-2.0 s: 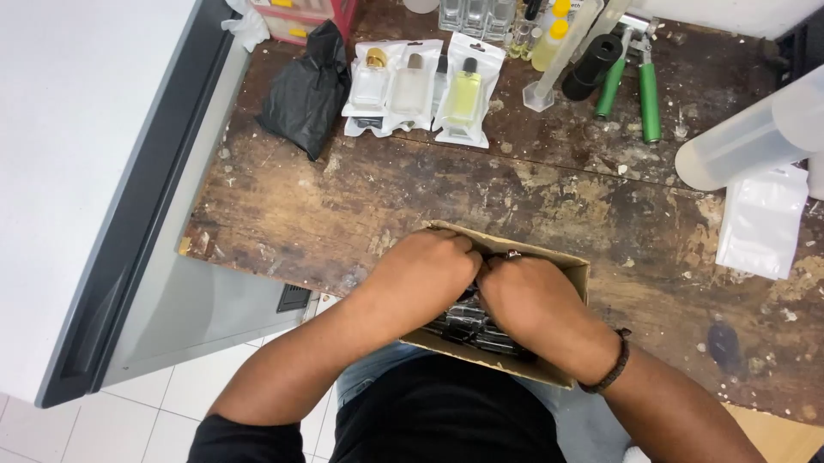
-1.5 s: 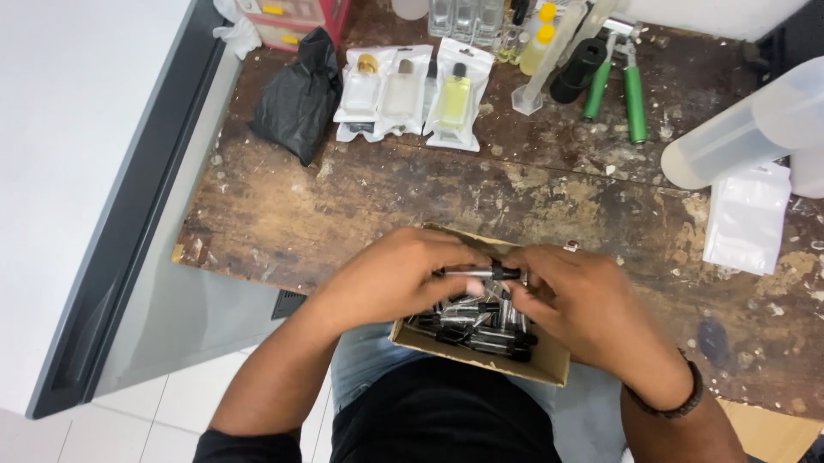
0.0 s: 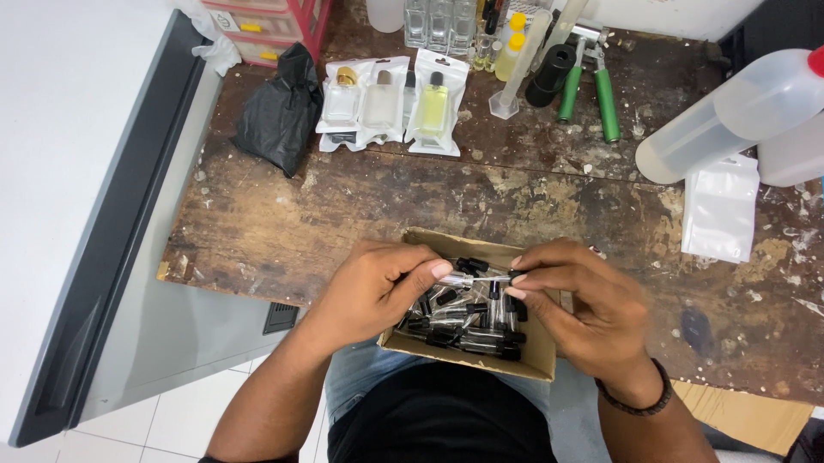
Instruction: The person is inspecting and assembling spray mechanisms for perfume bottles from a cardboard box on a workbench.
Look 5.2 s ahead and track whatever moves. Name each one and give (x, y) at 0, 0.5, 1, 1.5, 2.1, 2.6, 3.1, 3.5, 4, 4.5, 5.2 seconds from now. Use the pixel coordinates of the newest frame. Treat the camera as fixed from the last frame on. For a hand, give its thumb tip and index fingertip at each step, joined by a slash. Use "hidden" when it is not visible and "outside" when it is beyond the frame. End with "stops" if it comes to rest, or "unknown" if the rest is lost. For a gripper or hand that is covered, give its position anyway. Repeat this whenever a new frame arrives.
small clear spray vial with black cap: hidden hidden hidden hidden hidden hidden hidden (466, 289) (484, 277) (481, 280) hidden
left hand: (440, 265)/(442, 286) (471, 284)/(476, 279) (468, 272)/(476, 271) (457, 256)/(466, 263) (459, 292)/(467, 278) (442, 274)/(457, 265) (446, 284)/(455, 279) (459, 307)/(463, 279) (466, 281)/(474, 277) (462, 278)/(472, 286) (452, 310)/(460, 291)
right hand: (514, 285)/(517, 281) (490, 275)/(488, 273) (500, 274)/(491, 257) (503, 278)/(506, 263) (487, 295)/(479, 273) (491, 297)/(489, 299) (478, 310)/(485, 317) (486, 304)/(484, 286) (495, 287)/(490, 265) (501, 288)/(497, 270) (501, 319)/(489, 308)

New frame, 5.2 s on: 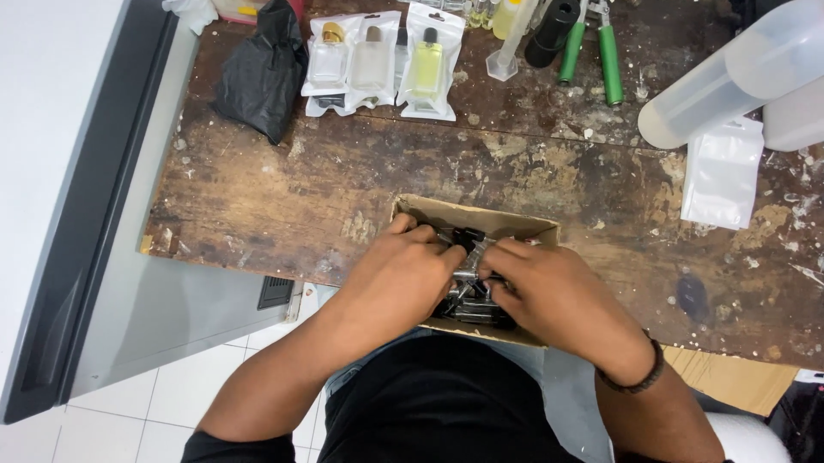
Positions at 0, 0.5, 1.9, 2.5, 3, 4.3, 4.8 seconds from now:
small clear spray vial with black cap: hidden hidden (478, 244) (476, 243) (467, 272) hidden hidden
left hand: (447, 279)/(455, 259) (432, 247)/(455, 243) (475, 257)/(488, 236) (465, 251)/(472, 235) (445, 274)/(446, 269) (427, 235)/(431, 220) (478, 256)/(489, 250)
right hand: (497, 287)/(484, 276) (473, 282)/(473, 283) (501, 242)/(498, 230) (510, 256)/(508, 234) (495, 288)/(494, 283) (461, 247)/(452, 234) (527, 244)/(515, 234)

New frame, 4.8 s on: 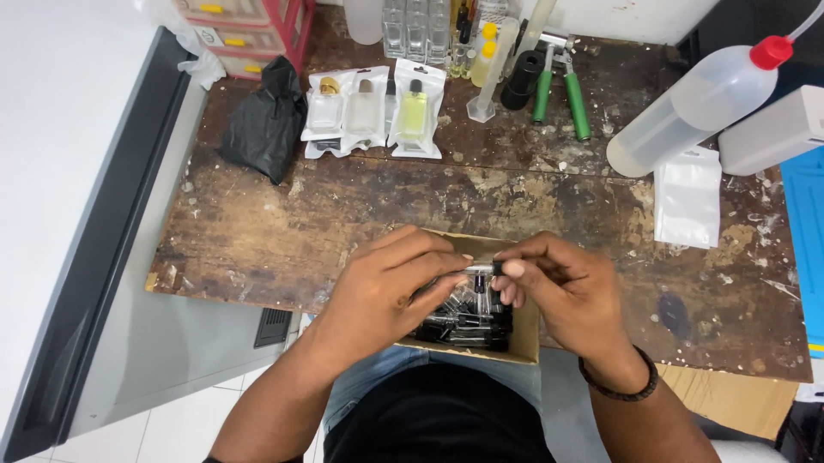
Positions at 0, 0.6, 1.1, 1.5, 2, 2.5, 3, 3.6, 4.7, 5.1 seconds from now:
small clear spray vial with black cap: (479, 269) (489, 267) (464, 292) hidden hidden hidden hidden hidden hidden hidden
left hand: (464, 275)/(473, 269) (467, 273)/(473, 263) (444, 302)/(449, 289) (425, 316)/(421, 314) (412, 277)/(428, 269) (425, 281)/(440, 269) (457, 281)/(464, 252) (458, 260)/(455, 239) (452, 252)/(454, 231) (449, 250)/(451, 233)
right hand: (509, 264)/(499, 257) (511, 280)/(510, 255) (481, 306)/(470, 288) (474, 323)/(473, 313) (462, 283)/(453, 285) (472, 290)/(472, 295) (484, 270)/(479, 242) (488, 257)/(483, 232) (481, 259)/(485, 236) (483, 260)/(489, 238)

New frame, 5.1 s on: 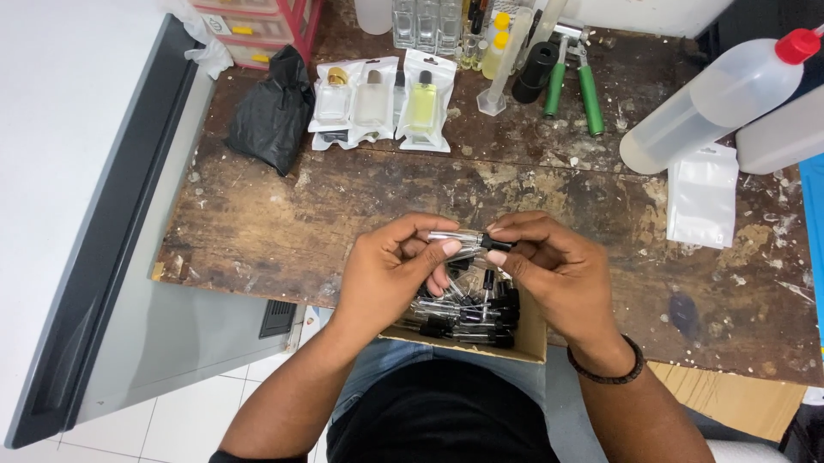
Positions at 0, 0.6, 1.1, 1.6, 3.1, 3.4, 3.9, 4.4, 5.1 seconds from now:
small clear spray vial with black cap: (470, 239) (473, 236) (472, 275) hidden hidden hidden hidden hidden hidden
black spray pumps with clear tubes: hidden hidden hidden hidden (437, 250) (474, 253) (478, 251) (470, 266) (468, 268)
left hand: (455, 245)/(458, 228) (447, 244)/(450, 228) (448, 291)/(454, 273) (435, 282)/(451, 264) (423, 255)/(428, 233) (455, 279)/(461, 247) (461, 268)/(467, 249) (457, 284)/(458, 216) (446, 279)/(460, 238)
right hand: (490, 256)/(496, 234) (505, 249)/(513, 223) (495, 292)/(484, 268) (482, 302)/(473, 276) (442, 261)/(434, 254) (494, 265)/(482, 235) (494, 261)/(490, 234) (488, 273)/(486, 253) (482, 282)/(474, 241)

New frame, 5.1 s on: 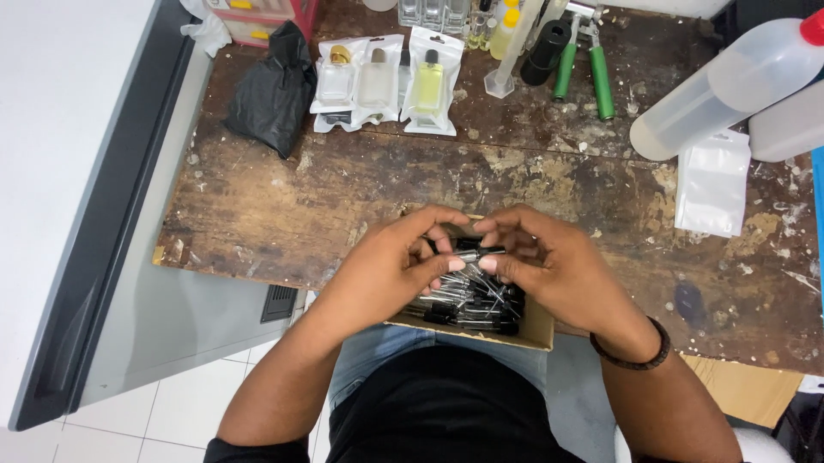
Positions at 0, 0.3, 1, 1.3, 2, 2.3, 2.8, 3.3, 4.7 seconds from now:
left hand: (451, 265)/(465, 223) (448, 244)/(461, 210) (434, 276)/(457, 265) (432, 239)/(447, 236) (455, 267)/(467, 240) (467, 260)/(475, 245) (470, 260)/(476, 248) (455, 270)/(456, 255) (425, 245)/(432, 229)
right hand: (487, 268)/(480, 226) (492, 260)/(484, 236) (480, 297)/(485, 288) (472, 262)/(481, 275) (498, 257)/(485, 237) (494, 248)/(486, 241) (490, 258)/(485, 241) (501, 264)/(494, 249) (457, 257)/(446, 244)

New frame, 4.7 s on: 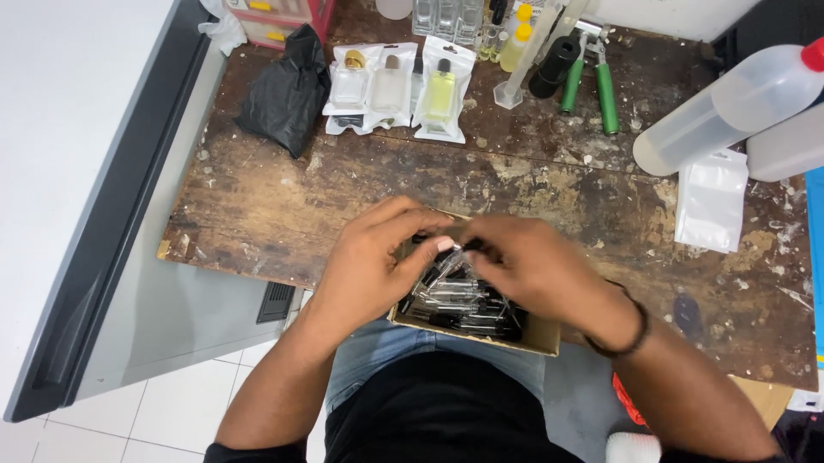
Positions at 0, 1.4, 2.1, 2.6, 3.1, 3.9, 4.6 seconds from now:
small clear spray vial with black cap: hidden hidden hidden hidden (494, 243) (509, 251) (505, 247)
left hand: (444, 244)/(452, 229) (463, 274)/(471, 265) (439, 225)/(469, 221) (455, 233)/(471, 221) (490, 252)/(503, 236) (498, 249)/(507, 247) (488, 246)/(498, 243)
right hand: (470, 259)/(459, 246) (494, 276)/(488, 269) (420, 299)/(434, 310) (449, 286)/(450, 273) (516, 253)/(509, 225) (522, 265)/(521, 255) (521, 260)/(519, 252)

